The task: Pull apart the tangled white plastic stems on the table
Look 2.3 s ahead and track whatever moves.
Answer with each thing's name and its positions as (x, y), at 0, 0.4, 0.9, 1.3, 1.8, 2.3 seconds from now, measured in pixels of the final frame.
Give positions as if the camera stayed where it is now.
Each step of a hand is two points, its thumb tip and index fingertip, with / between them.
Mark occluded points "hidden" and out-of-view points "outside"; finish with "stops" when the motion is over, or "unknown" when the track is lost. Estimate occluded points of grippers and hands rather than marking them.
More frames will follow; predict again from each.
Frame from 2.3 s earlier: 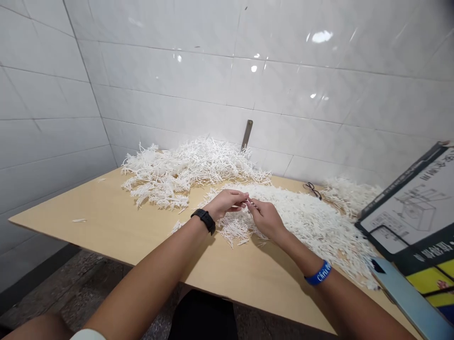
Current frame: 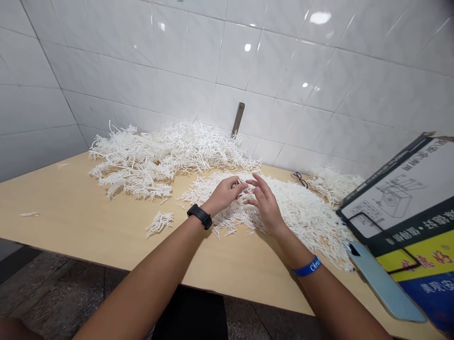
few thin white plastic stems: (248, 190) (248, 196) (245, 202) (249, 194) (251, 195) (256, 202)
left hand: (248, 183)/(240, 191) (250, 190)/(243, 194) (248, 185)/(237, 195) (235, 169)/(236, 181) (249, 184)/(245, 192) (236, 177)/(234, 187)
right hand: (255, 188)/(250, 178) (250, 195)/(245, 197) (245, 201)/(253, 213) (251, 196)/(243, 192) (249, 190)/(253, 199) (255, 190)/(260, 204)

